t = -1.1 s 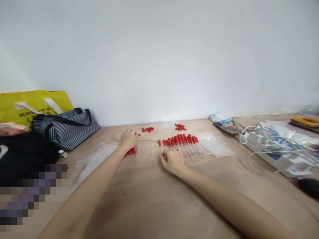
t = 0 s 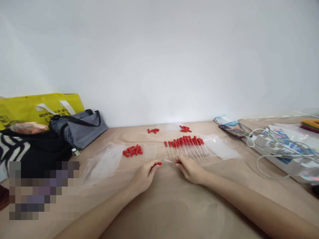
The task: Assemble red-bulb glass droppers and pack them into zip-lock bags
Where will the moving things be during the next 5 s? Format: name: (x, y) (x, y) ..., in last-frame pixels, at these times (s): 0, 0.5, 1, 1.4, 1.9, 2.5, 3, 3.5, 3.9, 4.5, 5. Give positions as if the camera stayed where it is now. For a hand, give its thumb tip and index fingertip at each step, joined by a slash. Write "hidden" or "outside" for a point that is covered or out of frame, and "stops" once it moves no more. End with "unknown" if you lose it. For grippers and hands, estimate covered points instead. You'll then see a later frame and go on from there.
red rubber bulb: (158, 164) (159, 166) (158, 168) (160, 175) (160, 176) (160, 169) (171, 142) stops
clear glass dropper tube: (170, 161) (172, 164) (170, 169) (172, 173) (171, 175) (171, 171) (174, 152) hidden hidden hidden hidden
red rubber bulb: hidden hidden hidden hidden hidden hidden hidden hidden (133, 151) (150, 154) (163, 169)
clear glass dropper tube: hidden hidden hidden hidden hidden hidden hidden hidden (155, 152) (161, 150) (173, 165)
left hand: (158, 166)/(161, 166) (163, 169)/(164, 166) (163, 170)/(164, 169) (165, 175)/(166, 177) (166, 176)/(166, 179) (161, 170)/(160, 164) (160, 175)/(159, 177) (148, 159)/(146, 162) (138, 149)/(135, 152) (149, 155)/(148, 159) (163, 170)/(166, 172)
right hand: (178, 165)/(174, 165) (178, 167)/(173, 168) (177, 173)/(173, 173) (177, 174)/(174, 176) (174, 175)/(172, 178) (177, 174)/(174, 174) (174, 151)/(172, 148) (169, 153)/(169, 155) (155, 150)/(159, 152) (163, 150)/(164, 153) (179, 169)/(173, 168)

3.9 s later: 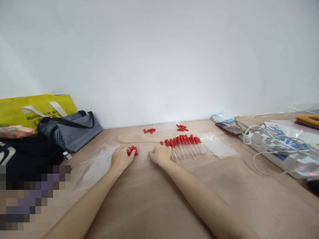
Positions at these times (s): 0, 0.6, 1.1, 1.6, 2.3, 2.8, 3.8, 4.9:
red rubber bulb: (129, 152) (145, 155) (158, 171) (155, 170) (157, 179) (157, 177) (163, 143) (163, 143)
clear glass dropper tube: (151, 153) (157, 150) (169, 165) (168, 171) (168, 177) (167, 175) (166, 152) hidden
left hand: (134, 150)/(130, 154) (144, 156)/(143, 160) (158, 172)/(162, 174) (159, 171)/(161, 173) (162, 179)/(162, 183) (161, 178)/(162, 181) (155, 178)/(153, 181) (137, 150)/(135, 153)
right hand: (151, 151)/(156, 152) (159, 150)/(160, 153) (175, 170)/(169, 169) (173, 174)/(168, 173) (174, 177)/(169, 178) (171, 177)/(167, 178) (165, 151)/(164, 151) (158, 154)/(160, 155)

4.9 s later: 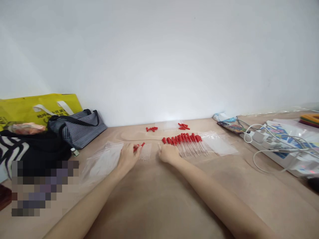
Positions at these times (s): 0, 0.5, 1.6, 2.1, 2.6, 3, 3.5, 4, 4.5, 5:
red-bulb glass dropper: hidden (159, 152) (165, 145) stops
red rubber bulb: (142, 145) (157, 164) (161, 156) (158, 160) (156, 167) (157, 171) (158, 171) (168, 140) stops
clear glass dropper tube: hidden hidden (173, 155) (168, 160) (168, 166) (168, 169) (168, 170) (174, 148) (170, 148) hidden
left hand: (140, 147)/(138, 150) (156, 165)/(160, 162) (161, 156)/(163, 157) (159, 161)/(163, 161) (160, 167)/(162, 169) (162, 171)/(163, 174) (163, 171)/(164, 174) (157, 169)/(155, 171) (157, 169)/(155, 172) (134, 148)/(133, 146)
right hand: (160, 151)/(162, 152) (177, 160)/(172, 155) (177, 158)/(176, 160) (173, 164)/(172, 166) (172, 168)/(172, 171) (172, 169)/(169, 171) (170, 170)/(168, 173) (175, 150)/(173, 150) (168, 148)/(170, 146) (162, 158)/(162, 159)

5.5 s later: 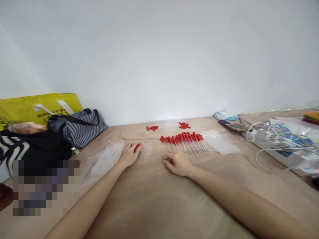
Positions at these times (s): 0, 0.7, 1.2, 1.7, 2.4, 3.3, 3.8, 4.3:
pile of red rubber bulbs: (136, 147) (146, 148) (145, 151) stops
red rubber bulb: hidden hidden (136, 147) (137, 148) (140, 150) (159, 162) (157, 168) (159, 172)
clear glass dropper tube: hidden (159, 152) (160, 150) (174, 154) (177, 152) (169, 160) (168, 167) (169, 170)
left hand: (140, 148)/(140, 144) (151, 147)/(149, 144) (141, 145)/(139, 143) unknown
right hand: (166, 162)/(166, 163) (162, 151)/(166, 153) (161, 150)/(164, 150) (176, 157)/(178, 159) (180, 156)/(179, 158) (171, 162)/(166, 161) (170, 169)/(165, 167) (170, 171)/(168, 172)

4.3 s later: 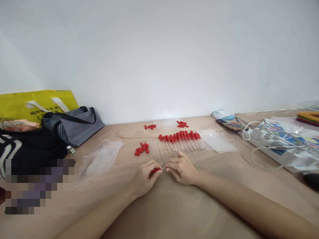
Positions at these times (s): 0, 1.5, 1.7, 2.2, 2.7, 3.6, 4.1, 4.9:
red rubber bulb: (156, 171) (161, 138) stops
clear glass dropper tube: (166, 169) (163, 147) (163, 147) hidden hidden hidden hidden hidden
red rubber bulb: hidden hidden hidden (137, 145) (142, 142) (155, 165) (155, 164) (157, 176)
clear glass dropper tube: hidden hidden hidden (157, 150) (168, 145) (166, 164) (168, 164) (168, 173)
left hand: (161, 170)/(161, 174) (153, 167)/(151, 171) (154, 167)/(151, 170) (142, 147)/(141, 147) (144, 143)/(143, 146) (158, 166)/(158, 166) (158, 165)/(160, 163) (162, 174)/(162, 175)
right hand: (167, 169)/(165, 170) (163, 148)/(162, 149) (162, 148)/(162, 150) (160, 149)/(161, 150) (171, 147)/(171, 146) (173, 166)/(170, 165) (173, 168)/(169, 167) (174, 173)/(172, 174)

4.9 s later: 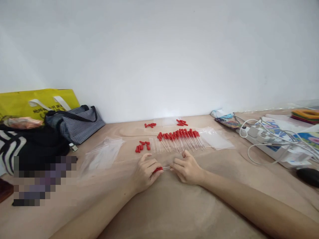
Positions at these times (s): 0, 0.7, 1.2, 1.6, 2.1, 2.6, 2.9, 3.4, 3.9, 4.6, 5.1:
red rubber bulb: (158, 170) (158, 160) (164, 136) (161, 136) stops
clear glass dropper tube: (168, 168) (169, 161) (168, 145) (163, 146) hidden hidden hidden hidden hidden hidden hidden
red rubber bulb: hidden hidden hidden hidden (148, 147) (146, 146) (152, 154) (153, 161) (156, 161) (156, 162) (158, 165)
clear glass dropper tube: hidden hidden hidden hidden (155, 149) (155, 145) (165, 152) (169, 160) (169, 159) (166, 161) (167, 164)
left hand: (162, 169)/(162, 170) (157, 164)/(159, 155) (154, 167)/(158, 162) (154, 168)/(158, 162) (147, 150)/(146, 149) (147, 148)/(148, 146) (148, 158)/(152, 155) (158, 164)/(156, 158) (158, 163)/(158, 159) (160, 162)/(162, 162) (162, 166)/(162, 169)
right hand: (173, 168)/(171, 169) (175, 163)/(170, 161) (167, 144)/(166, 142) (161, 145)/(162, 144) (158, 147)/(161, 149) (156, 146)/(160, 148) (169, 154)/(173, 155) (173, 163)/(176, 159) (173, 159)/(174, 161) (171, 162)/(171, 164) (174, 164)/(171, 167)

